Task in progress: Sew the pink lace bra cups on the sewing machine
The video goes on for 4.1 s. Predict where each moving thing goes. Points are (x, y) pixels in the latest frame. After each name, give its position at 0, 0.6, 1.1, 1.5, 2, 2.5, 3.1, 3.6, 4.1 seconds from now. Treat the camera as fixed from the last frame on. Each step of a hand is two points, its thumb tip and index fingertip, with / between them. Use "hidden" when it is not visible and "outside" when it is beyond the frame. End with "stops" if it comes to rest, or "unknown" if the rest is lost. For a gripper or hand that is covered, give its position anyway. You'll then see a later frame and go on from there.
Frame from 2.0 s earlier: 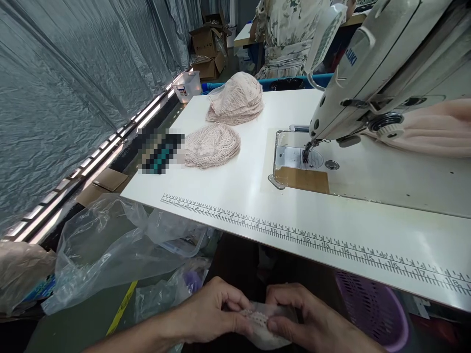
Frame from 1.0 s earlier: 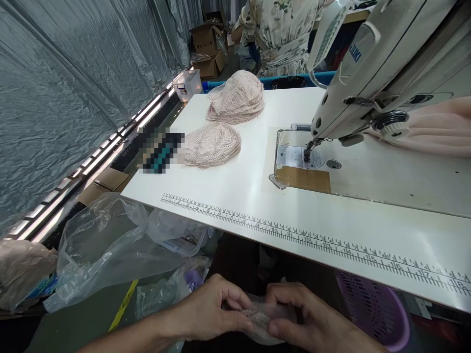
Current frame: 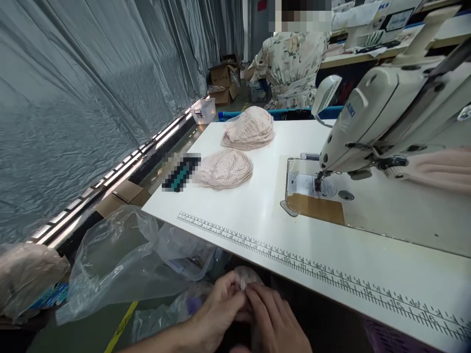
pink lace bra cup with sheer mesh: (246, 294) (267, 333) (272, 350) outside outside outside outside outside outside
left hand: (260, 292)/(247, 294) (253, 344)/(262, 300) (255, 326)/(265, 334) (275, 345)/outside (265, 352)/outside outside outside outside outside
right hand: (240, 332)/(244, 290) (274, 326)/(272, 330) (280, 340)/outside (284, 349)/outside (282, 350)/outside outside outside outside outside

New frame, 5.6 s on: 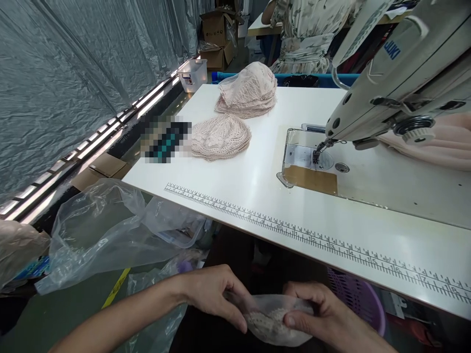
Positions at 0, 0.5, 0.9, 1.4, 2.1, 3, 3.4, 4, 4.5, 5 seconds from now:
pink lace bra cup with sheer mesh: (272, 321) (267, 325) (265, 320) (266, 321) (261, 321) (263, 318) (262, 316) (263, 326) (268, 319) (266, 317)
left hand: (255, 347)/(263, 319) (258, 340)/(259, 322) (250, 333)/(253, 318) (259, 337)/(261, 329) (241, 333)/(264, 321) (243, 331)/(253, 313) (263, 330)/(258, 324) (261, 337)/(257, 331) (260, 333)/(259, 323) (257, 330)/(250, 322)
right hand: (279, 318)/(294, 329) (282, 337)/(284, 332) (273, 328)/(288, 328) (271, 327)/(290, 329) (264, 316)/(285, 317) (272, 310)/(287, 314) (258, 313)/(280, 315) (267, 332)/(287, 336) (270, 331)/(281, 326) (274, 323)/(281, 318)

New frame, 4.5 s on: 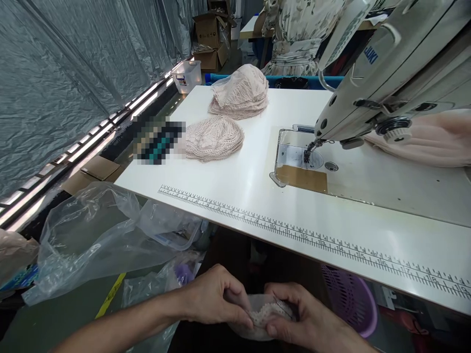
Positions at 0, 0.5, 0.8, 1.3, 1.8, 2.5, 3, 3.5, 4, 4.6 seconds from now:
left hand: (256, 331)/(254, 322) (252, 328)/(246, 321) (253, 332)/(242, 326) (252, 326)/(255, 317) (247, 329)/(247, 322) (253, 334)/(246, 336) (254, 329)/(246, 325) stops
right hand: (265, 329)/(276, 323) (269, 321)/(276, 315) (277, 323)/(275, 316) (276, 316)/(270, 307) (271, 326)/(271, 309) (262, 307)/(281, 326) (270, 323)/(281, 317) (263, 323)/(270, 317) (261, 325)/(271, 333) (267, 327)/(273, 328)

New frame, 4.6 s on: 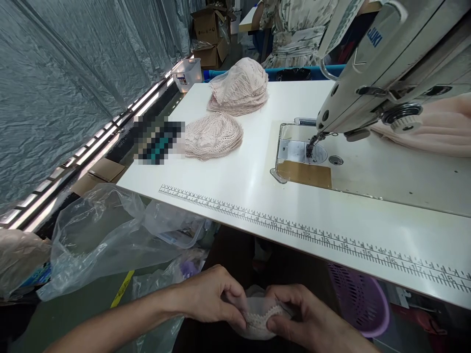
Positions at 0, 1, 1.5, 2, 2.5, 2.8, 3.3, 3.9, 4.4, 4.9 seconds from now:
pink lace bra cup with sheer mesh: (258, 315) (255, 322) (257, 317) (256, 325) (255, 324) (257, 323) (254, 322) (258, 324) (258, 322) (258, 318)
left hand: (249, 333)/(250, 322) (238, 321)/(251, 326) (257, 349)/(251, 325) (254, 349)/(256, 327) outside/(258, 325) (255, 342)/(258, 324) (254, 324)/(256, 319) (243, 346)/(257, 319) outside/(256, 324) (255, 342)/(254, 323)
right hand: (268, 325)/(275, 327) (260, 318)/(278, 326) (257, 314)/(271, 322) (265, 324)/(284, 331) (266, 325)/(279, 328) (264, 320)/(278, 324) (266, 310)/(282, 319) (268, 327)/(285, 325) (266, 328)/(281, 325) (268, 321)/(285, 323)

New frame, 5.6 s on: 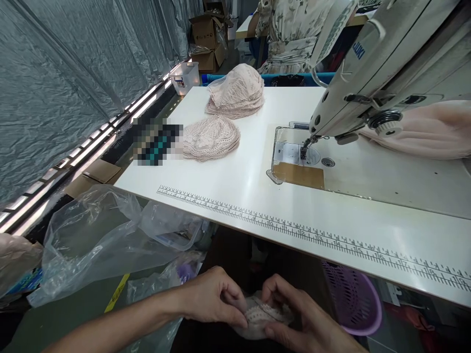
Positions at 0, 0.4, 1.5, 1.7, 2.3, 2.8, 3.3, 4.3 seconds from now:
pink lace bra cup with sheer mesh: (258, 316) (255, 319) (257, 312) (258, 312) (260, 317) (257, 319) (262, 324) (262, 328)
left hand: (250, 331)/(250, 324) (245, 336)/(246, 330) (255, 327)/(256, 319) (258, 328)/(259, 318) (254, 339)/(258, 323) (260, 341)/(260, 320) (265, 337)/(261, 325) (264, 337)/(258, 326)
right hand: (271, 329)/(266, 310) (271, 330)/(270, 322) (267, 321)/(266, 313) (268, 323)/(264, 309) (265, 325)/(266, 314) (264, 316)/(266, 318) (260, 311)/(273, 332) (269, 322)/(278, 336)

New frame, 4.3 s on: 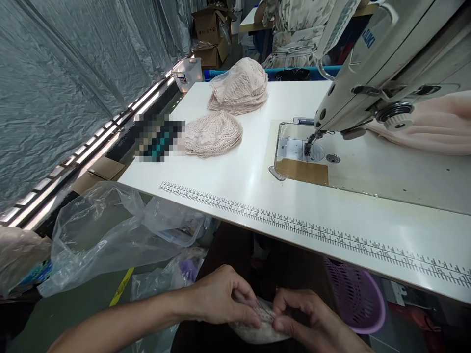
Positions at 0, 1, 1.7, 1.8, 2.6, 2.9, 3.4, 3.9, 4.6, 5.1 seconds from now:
left hand: (265, 331)/(259, 320) (263, 327)/(256, 319) (263, 333)/(261, 322) (261, 332)/(258, 323) (260, 344)/(257, 328) (258, 348)/(253, 333) (254, 343)/(253, 337) (247, 337)/(253, 334) outside/(257, 333) (267, 338)/(263, 330)
right hand: (270, 316)/(278, 330) (266, 325)/(271, 324) (267, 320)/(267, 321) (266, 319)/(267, 324) (270, 315)/(282, 327) (272, 318)/(287, 329) (276, 334)/(289, 340) (275, 333)/(283, 334) (275, 334)/(277, 327) (265, 322)/(267, 324)

